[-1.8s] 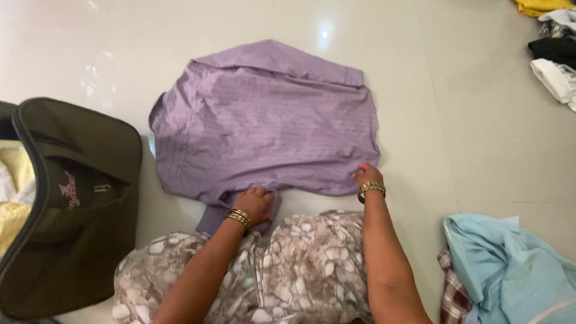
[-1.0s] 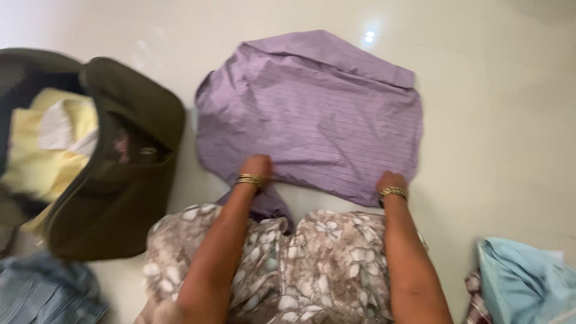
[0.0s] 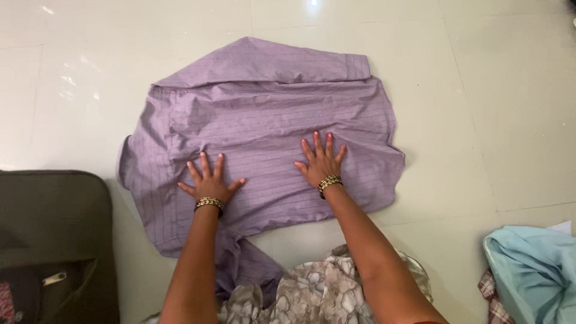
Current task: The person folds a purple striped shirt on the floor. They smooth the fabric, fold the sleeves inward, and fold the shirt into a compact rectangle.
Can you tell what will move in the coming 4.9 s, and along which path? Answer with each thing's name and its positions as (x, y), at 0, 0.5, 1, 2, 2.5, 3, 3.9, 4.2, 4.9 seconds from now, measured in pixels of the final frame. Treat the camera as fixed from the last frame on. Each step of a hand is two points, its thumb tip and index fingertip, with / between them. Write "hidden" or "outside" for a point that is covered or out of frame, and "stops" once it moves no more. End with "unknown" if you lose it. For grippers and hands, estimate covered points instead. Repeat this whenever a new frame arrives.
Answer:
purple striped shirt: (261, 148) (256, 147) (263, 151) (283, 149) (282, 149) (282, 152) (267, 144) stops
left hand: (246, 180)/(222, 155) (270, 180)/(254, 159) (287, 209)/(276, 184) (254, 219)/(259, 206) (249, 218)/(251, 209) (245, 222)/(235, 222) (256, 188)/(249, 178) (264, 194)/(252, 173) (283, 169)/(279, 149)
right hand: (295, 161)/(304, 139) (307, 163)/(311, 141) (369, 175)/(371, 160) (384, 163)/(382, 161) (374, 206)/(383, 188) (387, 205)/(394, 189) (278, 182)/(276, 176) (266, 192)/(263, 172) (285, 164)/(282, 151)

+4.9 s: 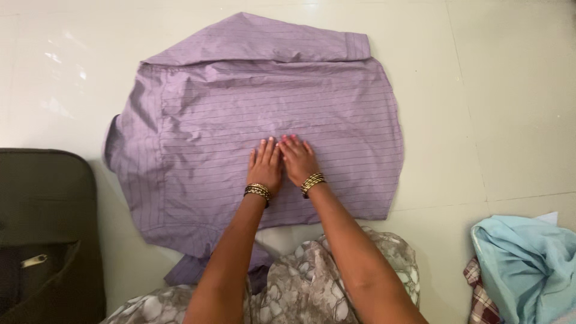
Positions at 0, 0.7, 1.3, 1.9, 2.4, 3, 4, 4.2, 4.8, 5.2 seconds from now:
left hand: (281, 160)/(277, 139) (295, 154)/(287, 131) (322, 175)/(309, 150) (320, 193)/(307, 170) (290, 211)/(276, 187) (189, 220)/(153, 216) (190, 142)/(178, 126) (194, 122)/(191, 107) (192, 142)/(179, 123) (194, 151)/(181, 134)
right hand: (284, 155)/(280, 141) (304, 136)/(310, 116) (324, 188)/(324, 164) (348, 188)/(354, 159) (345, 210)/(340, 189) (359, 200)/(355, 174) (204, 140)/(205, 119) (212, 124)/(210, 114) (201, 138)/(200, 119) (237, 131)/(240, 113)

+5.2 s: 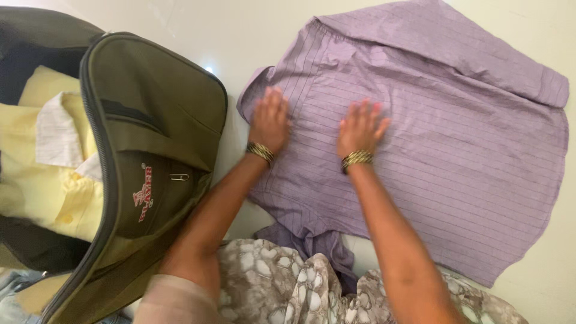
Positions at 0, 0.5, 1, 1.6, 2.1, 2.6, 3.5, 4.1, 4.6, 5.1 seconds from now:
left hand: (288, 121)/(282, 99) (262, 152)/(249, 125) (294, 187)/(289, 154) (347, 170)/(340, 139) (362, 157)/(361, 132) (371, 138)/(375, 116) (393, 185)/(400, 159) (390, 211)/(385, 180) (367, 205)/(357, 178) (399, 212)/(390, 181)
right hand: (342, 119)/(353, 102) (322, 147)/(331, 125) (319, 192)/(324, 169) (360, 172)/(371, 152) (360, 144)/(360, 129) (384, 137)/(392, 117) (395, 189)/(407, 166) (397, 222)/(404, 196) (427, 229)/(439, 208) (391, 211)/(396, 184)

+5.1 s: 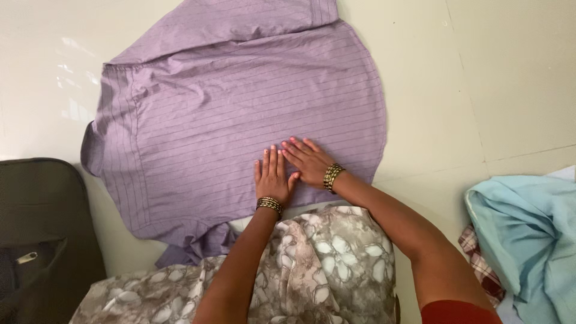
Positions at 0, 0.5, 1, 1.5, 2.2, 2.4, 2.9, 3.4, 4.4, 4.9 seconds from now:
purple striped shirt: (237, 115) (237, 115) (237, 115) (232, 123) (217, 119) (214, 113) (219, 108) (227, 108) stops
left hand: (299, 171)/(279, 149) (245, 148)/(220, 134) (242, 211)/(220, 182) (199, 209)/(198, 203) (165, 180)/(163, 169) (159, 154)/(161, 151) (169, 148)/(159, 128) (278, 157)/(262, 136) (291, 164)/(280, 139) (288, 148)/(271, 126)
right hand: (292, 174)/(285, 149) (346, 120)/(361, 95) (346, 203)/(343, 182) (378, 171)/(375, 168) (364, 124)/(365, 117) (352, 106)/(356, 100) (351, 92)/(351, 100) (272, 160)/(263, 139) (325, 154)/(327, 132) (280, 152)/(272, 125)

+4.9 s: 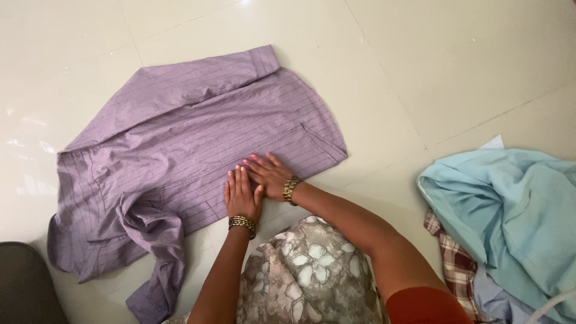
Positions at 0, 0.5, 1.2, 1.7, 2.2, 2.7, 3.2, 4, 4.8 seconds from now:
purple striped shirt: (198, 155) (198, 155) (198, 155) (196, 175) (198, 177) (191, 179) (189, 178) (180, 181) (180, 169)
left hand: (261, 184)/(242, 167) (231, 199)/(212, 183) (244, 205)/(224, 188) (144, 235)/(131, 218) (133, 238)/(126, 231) (143, 243)/(133, 241) (126, 242)/(123, 236) (117, 246)/(113, 242) (157, 255)/(139, 236)
right hand: (254, 189)/(242, 165) (276, 166)/(273, 143) (247, 193)/(248, 168) (243, 203)/(243, 177) (246, 204)/(246, 178) (250, 200)/(250, 174) (251, 198)/(251, 173) (247, 196)/(248, 171) (167, 252)/(158, 227)

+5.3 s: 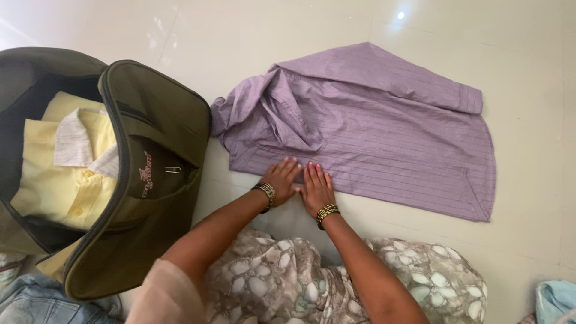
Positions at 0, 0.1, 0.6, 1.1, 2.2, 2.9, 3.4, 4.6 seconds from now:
left hand: (296, 188)/(295, 162) (296, 192)/(294, 167) (345, 179)/(340, 162) (331, 173)/(331, 155) (361, 188)/(359, 166) (313, 176)/(304, 158) (290, 168)/(270, 150) (336, 179)/(334, 158)
right hand: (298, 187)/(306, 167) (302, 193)/(309, 170) (336, 181)/(338, 161) (333, 174)/(333, 157) (408, 178)/(431, 178) (361, 180)/(375, 162) (359, 185)/(372, 166) (448, 184)/(469, 185)

